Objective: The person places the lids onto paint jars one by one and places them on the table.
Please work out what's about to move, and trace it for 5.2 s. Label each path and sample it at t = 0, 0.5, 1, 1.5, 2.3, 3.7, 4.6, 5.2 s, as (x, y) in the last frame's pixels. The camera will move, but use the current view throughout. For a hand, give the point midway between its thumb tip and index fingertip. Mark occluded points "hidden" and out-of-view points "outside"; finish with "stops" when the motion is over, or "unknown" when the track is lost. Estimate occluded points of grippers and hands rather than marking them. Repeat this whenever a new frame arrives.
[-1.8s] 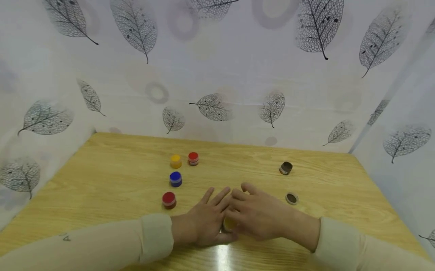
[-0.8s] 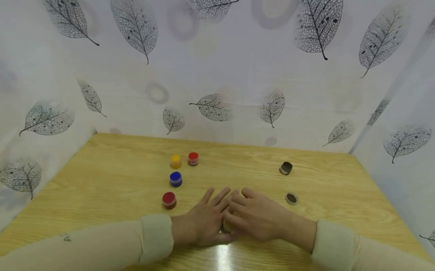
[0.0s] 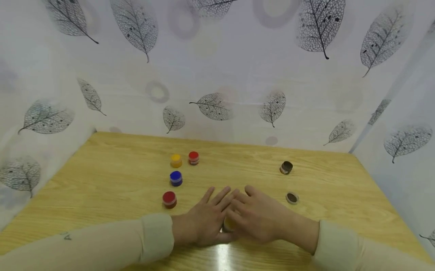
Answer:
ochre paint jar: (228, 226) (227, 225) hidden hidden (215, 194) (195, 175) stops
ochre jar lid: (230, 222) (229, 221) hidden hidden (215, 191) (195, 172) stops
right hand: (232, 224) (230, 225) (229, 227) (230, 226) (216, 192) (253, 170) (292, 201) (289, 209)

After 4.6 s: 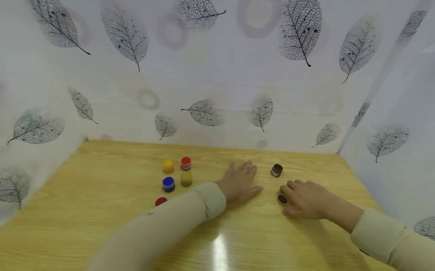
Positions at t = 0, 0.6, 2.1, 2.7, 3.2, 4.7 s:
dark brown paint jar: (277, 170) (277, 170) (246, 199) (234, 219) (221, 240) (222, 240)
dark brown jar lid: (283, 199) (282, 206) (274, 221) (265, 216) (257, 213) (225, 235)
left hand: (258, 177) (273, 170) (255, 195) unknown
right hand: (282, 202) (278, 210) (269, 224) (263, 219) (252, 216) (229, 245)

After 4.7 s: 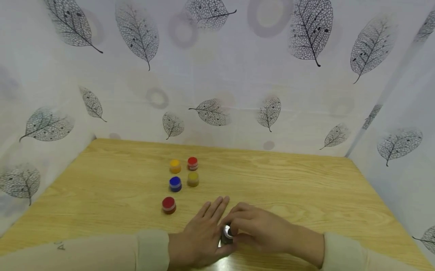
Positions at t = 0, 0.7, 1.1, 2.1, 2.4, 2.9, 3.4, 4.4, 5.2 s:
dark brown paint jar: (226, 236) (225, 235) (227, 231) (231, 221) (230, 222) (229, 218) (231, 223) stops
dark brown jar lid: (230, 231) (227, 231) (226, 231) (233, 217) (232, 218) (230, 214) (233, 219) stops
right hand: (233, 242) (228, 239) (228, 236) (229, 220) (234, 220) (231, 216) (234, 220) stops

